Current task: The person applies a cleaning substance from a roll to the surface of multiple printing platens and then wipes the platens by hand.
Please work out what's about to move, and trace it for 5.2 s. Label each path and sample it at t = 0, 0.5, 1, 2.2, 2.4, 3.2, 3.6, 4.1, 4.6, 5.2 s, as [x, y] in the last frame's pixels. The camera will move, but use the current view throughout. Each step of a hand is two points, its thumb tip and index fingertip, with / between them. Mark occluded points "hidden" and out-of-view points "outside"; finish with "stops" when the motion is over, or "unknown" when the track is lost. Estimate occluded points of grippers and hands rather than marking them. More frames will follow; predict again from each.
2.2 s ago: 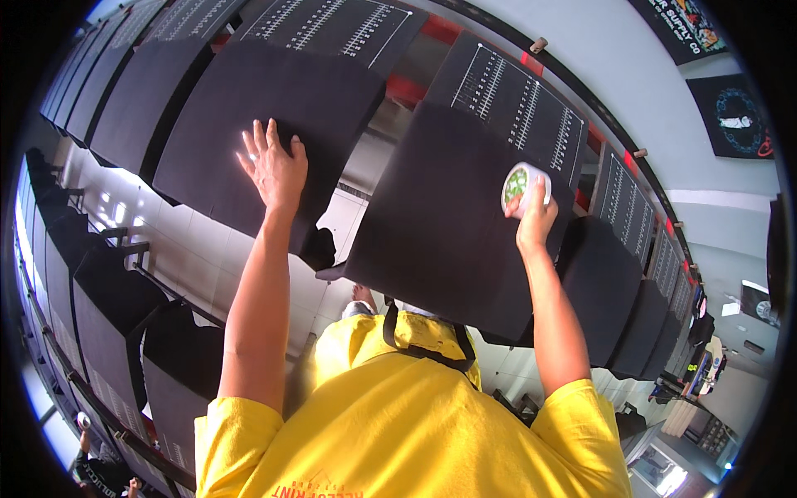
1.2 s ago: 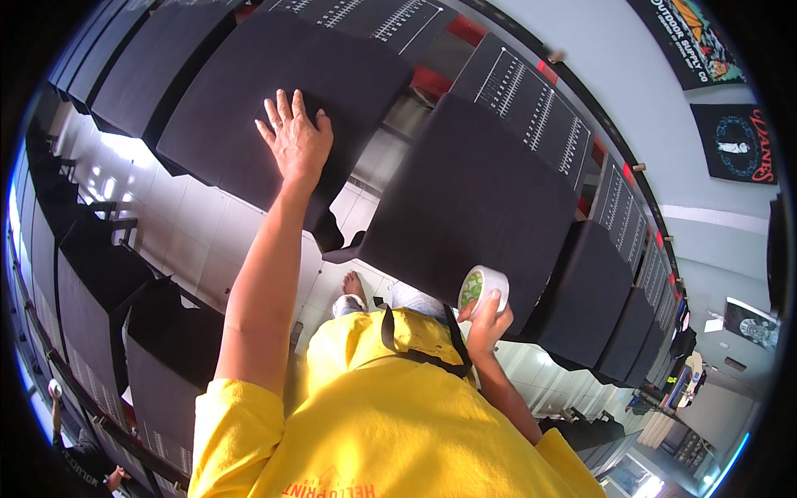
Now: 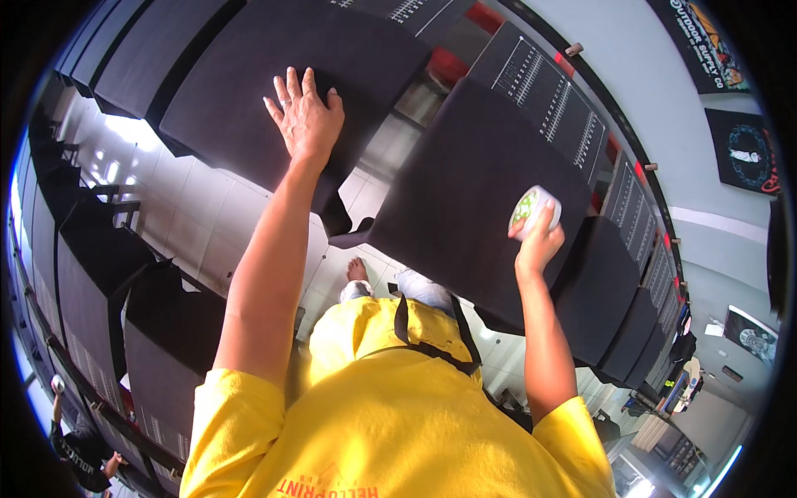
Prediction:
roll of clear tape with green-printed core: [533, 214] [526, 236] [562, 147] [450, 275] [384, 253] [531, 288] [538, 313] [486, 367] [538, 313] [497, 286]
left hand: [328, 92]/[305, 69] [328, 92]/[305, 71] [326, 96]/[303, 72] [287, 106]/[268, 82] stops
right hand: [552, 208]/[527, 219] [550, 221]/[525, 230] [581, 135]/[559, 146] [448, 278]/[452, 286] [382, 257]/[397, 267] [553, 285]/[533, 290] [560, 311]/[541, 314] [512, 344]/[502, 345] [560, 309]/[538, 313] [511, 282]/[494, 281]

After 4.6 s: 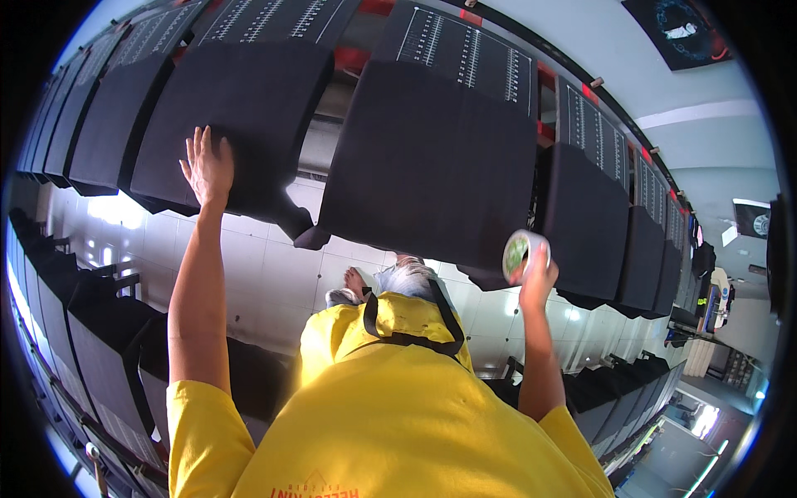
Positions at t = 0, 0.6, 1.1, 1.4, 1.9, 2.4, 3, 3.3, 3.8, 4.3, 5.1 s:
roll of clear tape with green-printed core: [524, 258] [463, 239] [466, 127] [467, 75] [442, 184] [446, 170] [460, 73] [443, 150] [423, 184] [449, 62] [404, 220]
left hand: [224, 139]/[206, 125] [226, 140]/[209, 126] [226, 154]/[209, 136] [224, 156]/[209, 137] [224, 143]/[202, 126] [199, 121]/[187, 108] stops
right hand: [544, 246]/[525, 258] [474, 229]/[461, 236] [476, 113]/[463, 131] [473, 57]/[463, 73] [450, 168]/[438, 184] [457, 156]/[444, 173] [469, 55]/[459, 70] [455, 132]/[445, 149] [436, 172]/[424, 187] [459, 46]/[449, 62] [411, 213]/[401, 223]

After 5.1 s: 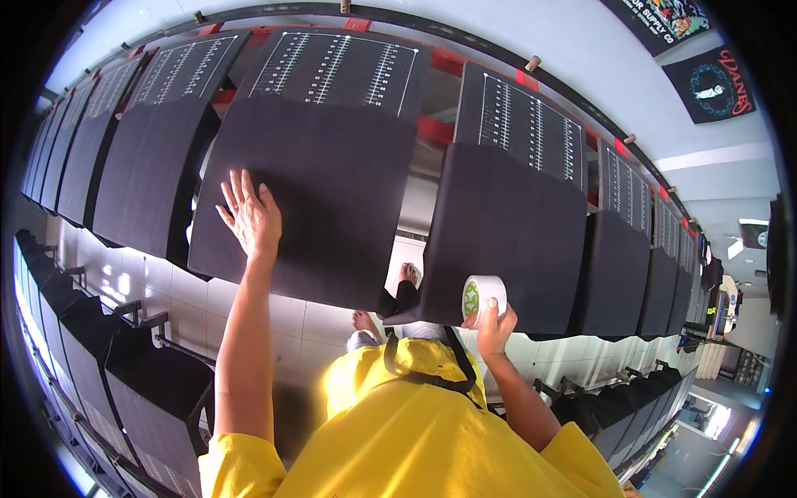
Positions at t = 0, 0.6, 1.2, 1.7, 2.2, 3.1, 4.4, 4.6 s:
roll of clear tape with green-printed core: [483, 301] [501, 148] [478, 281] [480, 208] [486, 151] [468, 184] [485, 354] [488, 342]
right hand: [492, 297]/[478, 301] [512, 134]/[499, 146] [488, 270]/[475, 276] [491, 198]/[478, 206] [496, 133]/[480, 149] [481, 167]/[466, 179] [488, 351]/[478, 352] [491, 342]/[477, 341]

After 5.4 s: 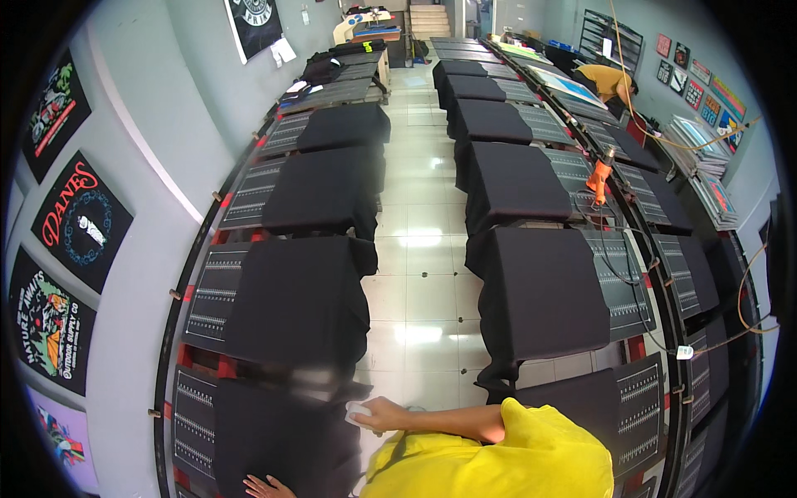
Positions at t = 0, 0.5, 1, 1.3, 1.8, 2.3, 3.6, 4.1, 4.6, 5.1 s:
roll of clear tape with green-printed core: [359, 412] [348, 401] [327, 404] [306, 453] outside [327, 491] [264, 471] [216, 450] [206, 449] [267, 491]
left hand: [269, 476]/[249, 476] [293, 459]/[266, 456] [338, 465]/[308, 463] [325, 480]/[324, 476] outside outside [242, 480]/[257, 482] [193, 454]/[206, 458] [182, 453]/[200, 456] outside
right hand: [351, 416]/[359, 421] [344, 404]/[354, 408] [320, 399]/[325, 407] [313, 462]/[315, 456] [302, 421]/[304, 415] [309, 318]/[310, 316] [320, 313]/[320, 315] stops

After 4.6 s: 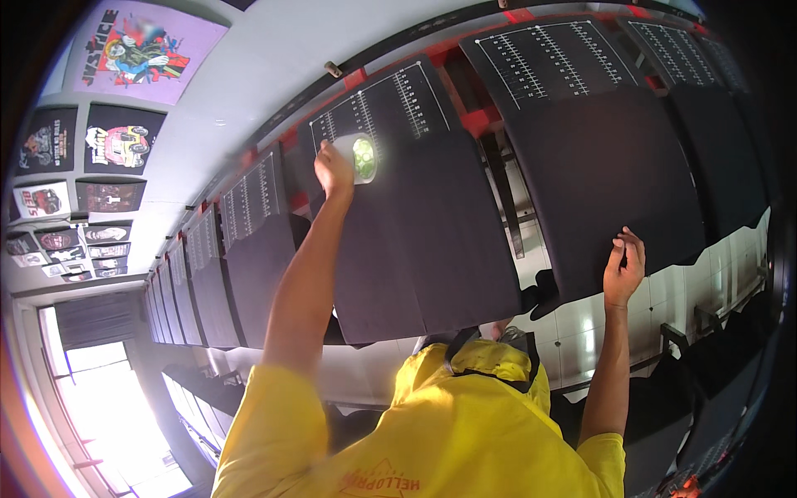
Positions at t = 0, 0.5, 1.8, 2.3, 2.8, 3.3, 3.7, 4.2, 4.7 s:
roll of clear tape with green-printed core: [355, 158] [359, 255] [347, 273] [327, 192] [325, 205] [342, 323] [316, 245] [307, 188] [363, 312]
left hand: [323, 140]/[340, 154] [326, 244]/[342, 253] [313, 267]/[330, 274] [296, 185]/[311, 188] [293, 197]/[310, 201] [311, 325]/[322, 321] [286, 240]/[302, 246] [279, 178]/[290, 185] [344, 307]/[346, 295]

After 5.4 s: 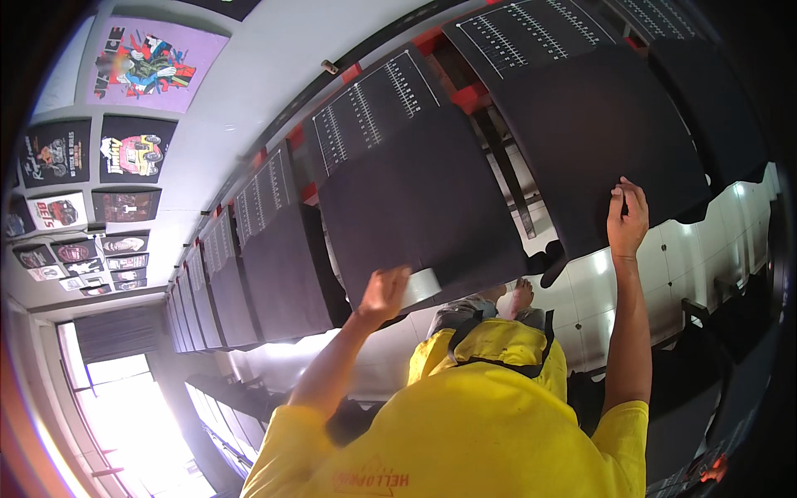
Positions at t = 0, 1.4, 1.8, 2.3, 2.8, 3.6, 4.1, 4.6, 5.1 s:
roll of clear tape with green-printed core: [418, 286] [505, 263] [374, 300] [513, 234] [399, 270] [377, 142] [410, 261] [452, 302] [526, 284]
left hand: [406, 274]/[405, 280] [502, 238]/[489, 253] [359, 285]/[358, 296] [500, 208]/[492, 227] [361, 258]/[384, 272] [343, 126]/[360, 141] [379, 255]/[393, 265] [428, 299]/[437, 301] [540, 313]/[531, 296]
right hand: [619, 188]/[618, 187] [615, 185]/[617, 184] [616, 187]/[617, 186] [617, 186]/[618, 186] [618, 192]/[618, 189] [620, 197]/[617, 198] [619, 194]/[619, 193] [620, 184]/[621, 185] [561, 259]/[546, 254]

